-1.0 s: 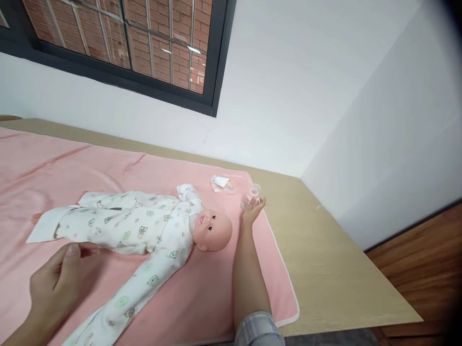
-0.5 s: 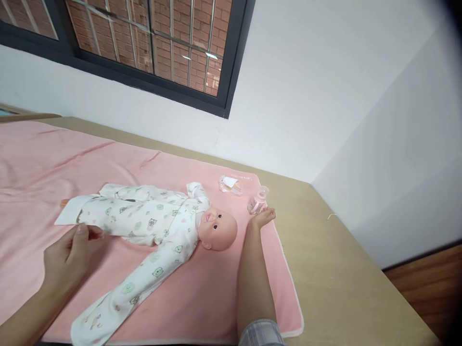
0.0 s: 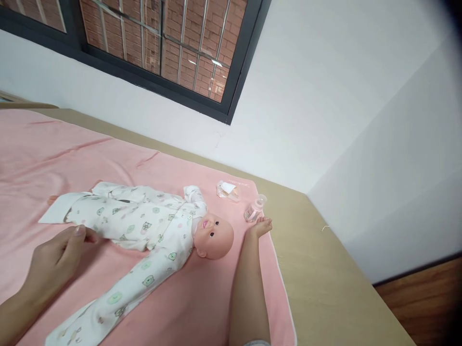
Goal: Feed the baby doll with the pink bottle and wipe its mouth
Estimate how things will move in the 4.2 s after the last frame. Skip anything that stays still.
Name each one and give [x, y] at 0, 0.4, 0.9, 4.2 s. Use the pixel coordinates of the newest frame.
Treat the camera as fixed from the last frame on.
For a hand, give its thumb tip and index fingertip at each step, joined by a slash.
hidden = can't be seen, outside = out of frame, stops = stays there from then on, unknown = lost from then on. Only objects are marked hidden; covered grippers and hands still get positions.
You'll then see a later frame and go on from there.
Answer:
pink baby bottle: [253, 211] [253, 211] [253, 211] [237, 191]
clear bottle cap: [261, 201] [261, 201] [261, 201] [255, 185]
left hand: [84, 230]/[92, 241] [90, 236]/[98, 247] [77, 240]/[91, 250] unknown
right hand: [269, 219]/[263, 214] [268, 220]/[263, 217] [264, 213]/[260, 214] [240, 188]/[265, 172]

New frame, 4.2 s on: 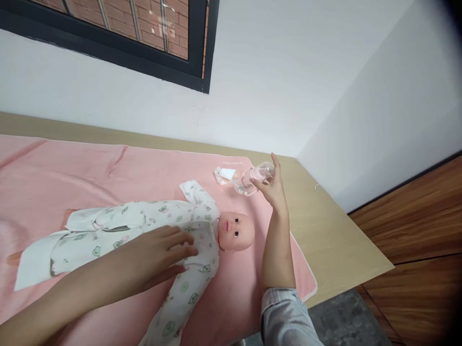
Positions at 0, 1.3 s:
pink baby bottle: [248, 182] [142, 182]
right hand: [252, 179]/[273, 155] [246, 176]/[262, 161]

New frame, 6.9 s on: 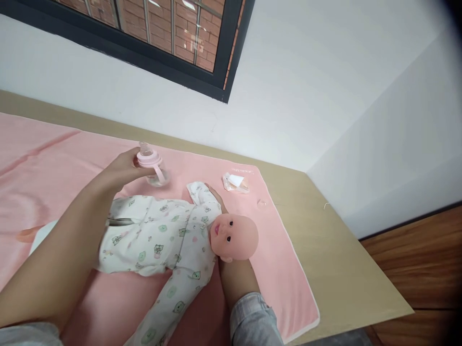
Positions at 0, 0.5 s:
pink baby bottle: [152, 166] [172, 180]
left hand: [160, 171]/[155, 156] [172, 194]/[177, 159]
right hand: [227, 261]/[228, 256] [218, 233]/[217, 230]

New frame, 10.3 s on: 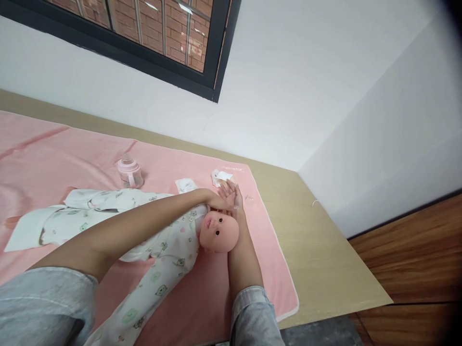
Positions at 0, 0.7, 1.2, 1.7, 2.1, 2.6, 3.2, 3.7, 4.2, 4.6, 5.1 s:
baby doll in white printed pajamas: [162, 240] [154, 233] stops
white wipe: [224, 176] [224, 186] [201, 190] [194, 192] [197, 216] [200, 223] [200, 219] [201, 217] [204, 214] [205, 213] [207, 219]
left hand: [239, 212]/[230, 216] [213, 192]/[215, 176] [202, 200]/[199, 199] [202, 194]/[204, 191] [202, 213]/[191, 215] [201, 223]/[191, 219] [200, 220]/[192, 216] [201, 218]/[195, 217] [204, 215]/[208, 213] [206, 213]/[210, 212] [207, 220]/[206, 222]
right hand: [236, 183]/[228, 181] [227, 185]/[229, 179] [214, 185]/[214, 188] [202, 191]/[196, 189] [230, 183]/[227, 180] [235, 194]/[234, 191] stops

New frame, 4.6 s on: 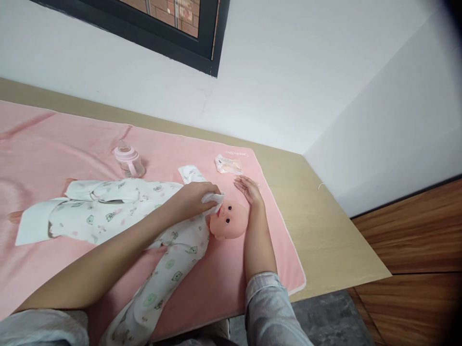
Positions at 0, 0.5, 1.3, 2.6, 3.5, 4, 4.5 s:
white wipe: [213, 202] [216, 207] [210, 202] [208, 211] [211, 202] [212, 200] [213, 205]
left hand: [215, 202]/[217, 200] [216, 208]/[214, 210] [210, 203]/[215, 188] [210, 212]/[213, 208] [213, 204]/[217, 199] [215, 202]/[219, 199] [217, 210]/[221, 206]

